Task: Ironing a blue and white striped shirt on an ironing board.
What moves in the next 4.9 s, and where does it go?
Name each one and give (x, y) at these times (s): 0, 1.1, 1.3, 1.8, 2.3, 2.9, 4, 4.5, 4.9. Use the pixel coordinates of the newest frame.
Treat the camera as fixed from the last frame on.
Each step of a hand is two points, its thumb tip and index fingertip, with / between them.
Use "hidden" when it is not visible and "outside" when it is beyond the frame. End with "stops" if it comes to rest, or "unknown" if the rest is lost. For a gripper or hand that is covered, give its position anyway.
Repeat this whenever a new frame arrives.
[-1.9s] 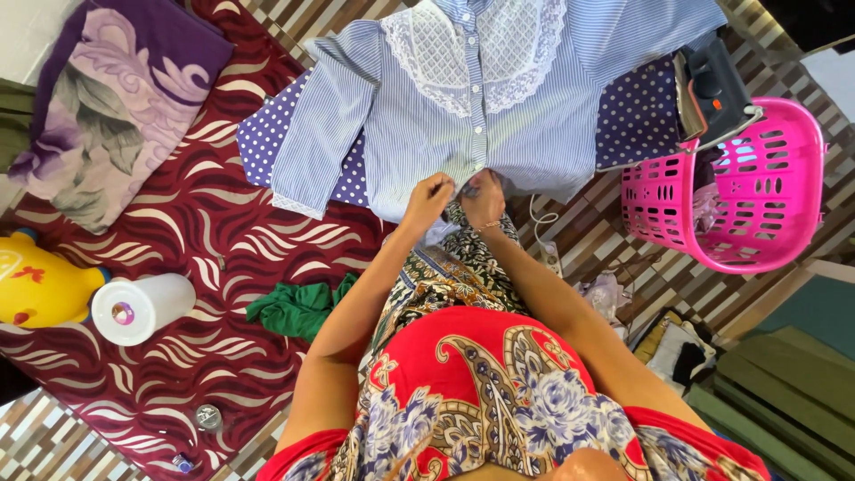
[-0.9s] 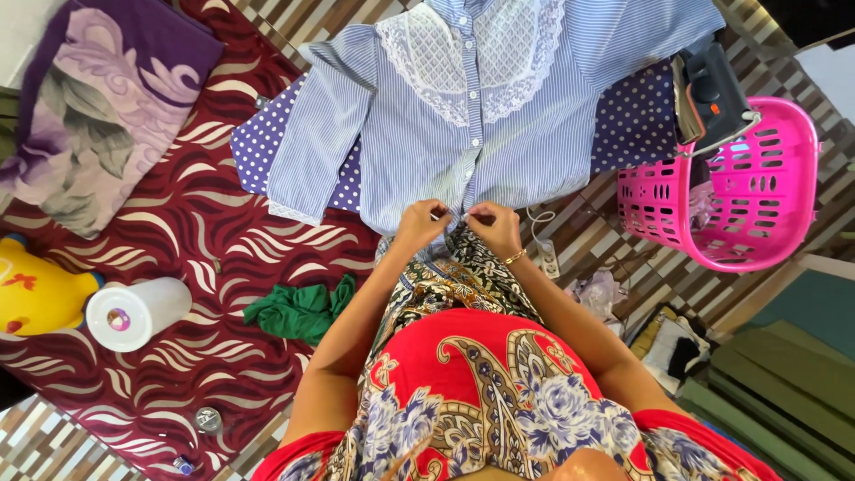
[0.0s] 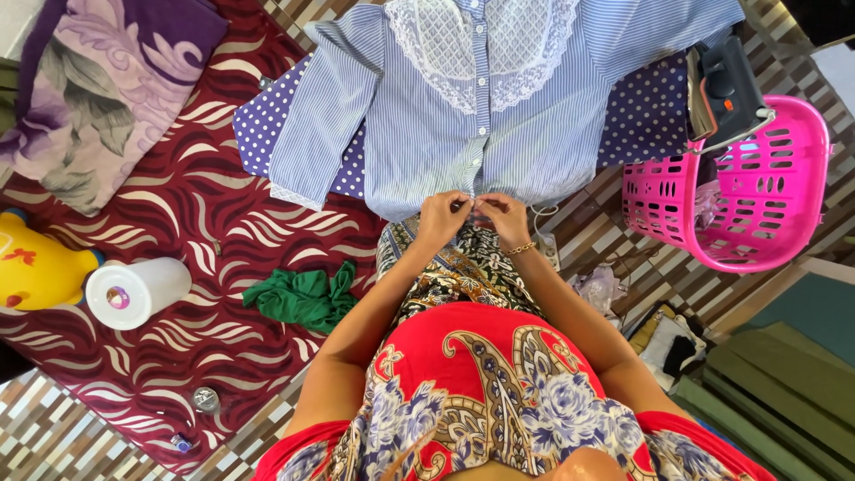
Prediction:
blue and white striped shirt with lace collar: (482, 112) (479, 114) (477, 111) (481, 127) (477, 128) (476, 137) (471, 140) (470, 154) (464, 145)
left hand: (470, 202)/(471, 199) (459, 213)/(463, 202) (466, 204)/(457, 206) (369, 182)/(359, 182) (366, 214)/(358, 215) (194, 151)/(204, 140) (375, 56)/(354, 23) (378, 65)/(364, 56) (371, 22)/(372, 15)
right hand: (477, 201)/(476, 197) (476, 202)/(486, 184) (471, 209)/(472, 194) (587, 142)/(602, 148) (591, 171)/(604, 176) (556, 173)/(574, 146) (549, 182)/(577, 157) (545, 192)/(575, 167) (544, 191)/(574, 169)

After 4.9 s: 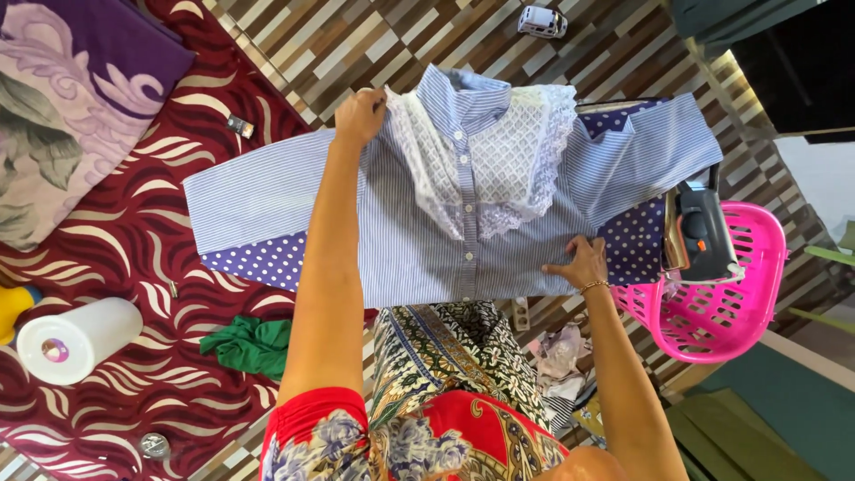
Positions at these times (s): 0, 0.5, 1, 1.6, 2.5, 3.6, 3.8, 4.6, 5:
left hand: (385, 101)/(385, 92) (353, 115)/(333, 104) (353, 238)/(356, 252) (328, 224)/(327, 235) (405, 118)/(404, 123) (376, 168)/(362, 158) (372, 156)/(374, 140) (392, 154)/(387, 139) (393, 148)/(389, 134)
right hand: (542, 271)/(572, 251) (538, 270)/(567, 251) (580, 236)/(596, 242) (553, 183)/(565, 170) (522, 91)/(521, 94) (547, 149)/(553, 138) (529, 146)/(539, 138) (512, 141)/(516, 132) (526, 120)/(528, 123)

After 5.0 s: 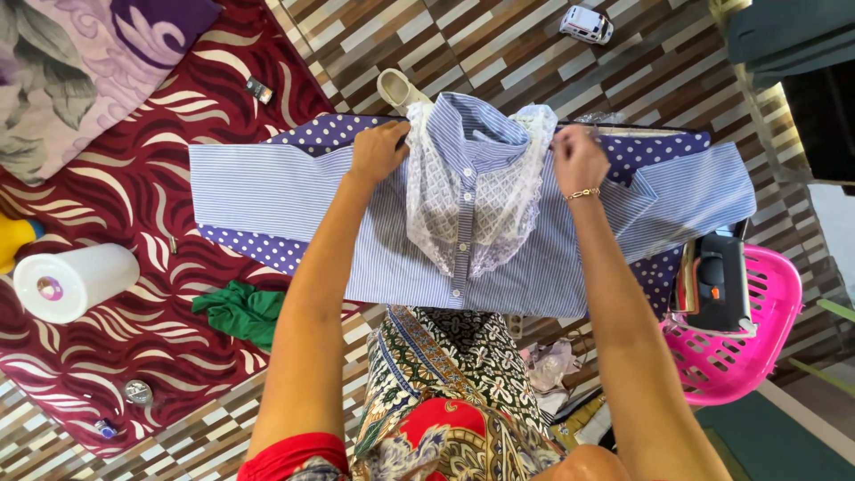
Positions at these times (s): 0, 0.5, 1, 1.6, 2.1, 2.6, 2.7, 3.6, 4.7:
blue and white striped shirt with lace collar: (464, 243) (471, 241) (472, 238) (473, 236) (482, 240) (484, 230) (477, 229) (460, 214) (463, 203)
dark gray clothes iron: (715, 283) (715, 283) (715, 283) (715, 283) (715, 283) (715, 283) (715, 283) (672, 325) (627, 300)
left hand: (409, 144)/(407, 128) (377, 164)/(361, 148) (296, 146)/(292, 119) (419, 159)/(394, 125) (470, 182)/(464, 170) (526, 225)/(561, 207) (514, 219)/(551, 206) (465, 206)/(459, 202) (448, 197)/(459, 169)
right hand: (557, 136)/(559, 140) (442, 122)/(437, 116) (445, 117)/(438, 113) (458, 141)/(463, 113) (502, 192)/(519, 184) (539, 195)/(547, 167) (540, 193)/(553, 161) (665, 308)/(652, 313) (608, 295)/(613, 291)

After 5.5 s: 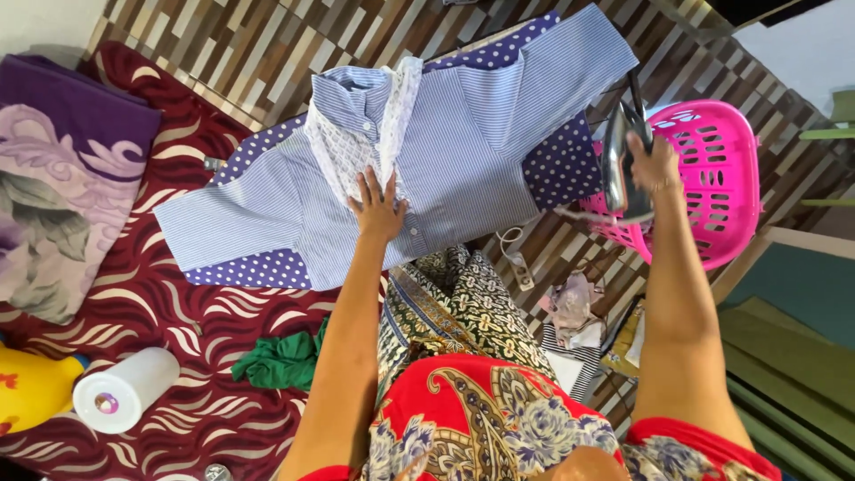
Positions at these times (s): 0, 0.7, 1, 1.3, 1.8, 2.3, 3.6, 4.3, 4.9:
dark gray clothes iron: (628, 163) (626, 130) (625, 132) (626, 133) (629, 208) (428, 203) (479, 154) (424, 147) (440, 139)
left hand: (405, 200)/(393, 170) (408, 200)/(396, 169) (409, 201)/(396, 169) (412, 204)/(397, 172) (406, 210)/(390, 173) (397, 209)/(381, 174) (372, 131)/(384, 96) (395, 139)/(385, 108) (394, 139)/(384, 107)
right hand: (628, 134)/(634, 153) (606, 136)/(642, 105) (601, 131)/(645, 111) (603, 110)/(651, 101) (626, 184)/(618, 199) (415, 201)/(421, 197) (475, 138)/(481, 148) (421, 130)/(434, 131) (437, 128)/(445, 140)

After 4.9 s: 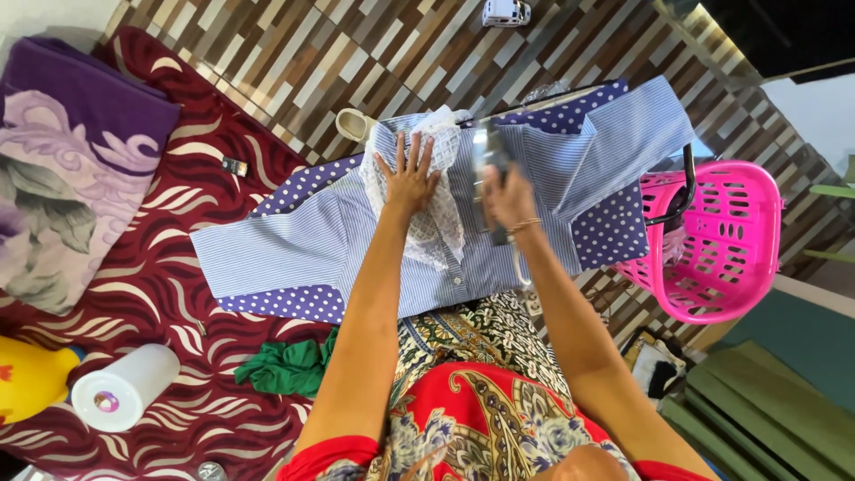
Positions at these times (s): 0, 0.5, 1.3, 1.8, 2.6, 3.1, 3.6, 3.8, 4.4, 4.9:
blue and white striped shirt with lace collar: (445, 224) (447, 226) (475, 235) (469, 238) (463, 231) (463, 228) (456, 227) (451, 217) (500, 226) (533, 217)
dark gray clothes iron: (494, 180) (534, 179) (642, 266) (616, 262) (546, 299) (605, 258) (643, 285) (537, 278) (460, 218) (475, 207)
left hand: (439, 170)/(431, 137) (435, 173)/(430, 142) (456, 176)/(461, 146) (452, 246)/(451, 221) (450, 235)/(458, 186) (448, 236)/(454, 185) (409, 200)/(387, 195) (424, 168)/(415, 168) (374, 207)/(355, 193) (426, 174)/(414, 174)
right hand: (488, 167)/(492, 176) (522, 164)/(535, 168) (630, 267)/(637, 260) (607, 257)/(618, 255) (534, 326)/(550, 309) (597, 262)/(607, 253) (642, 282)/(640, 288) (538, 302)/(530, 273) (447, 199)/(454, 204) (464, 193)/(476, 195)

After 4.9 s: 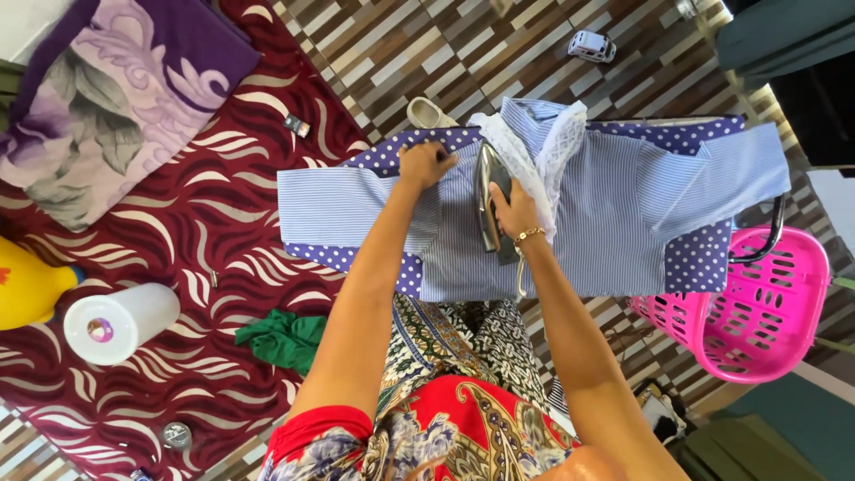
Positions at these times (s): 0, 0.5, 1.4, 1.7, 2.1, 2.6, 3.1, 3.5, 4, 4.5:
dark gray clothes iron: (497, 200) (509, 226) (500, 210) (498, 217) (511, 298) (485, 180) (476, 188) (471, 193) (512, 223) (497, 201)
left hand: (457, 161)/(444, 160) (471, 150)/(465, 147) (482, 147)/(484, 142) (486, 143)/(485, 139) (490, 141)/(489, 136) (434, 167)/(426, 160) (437, 164)/(433, 153) (439, 166)/(436, 155) (440, 174)/(426, 164) (483, 128)/(481, 125)
right hand: (491, 184)/(500, 190) (506, 210)/(513, 215) (498, 198)/(513, 198) (493, 202)/(509, 204) (509, 285)/(508, 290) (475, 168)/(494, 168) (464, 180)/(483, 179) (468, 178)/(484, 176) (519, 200)/(518, 212) (497, 183)/(514, 183)

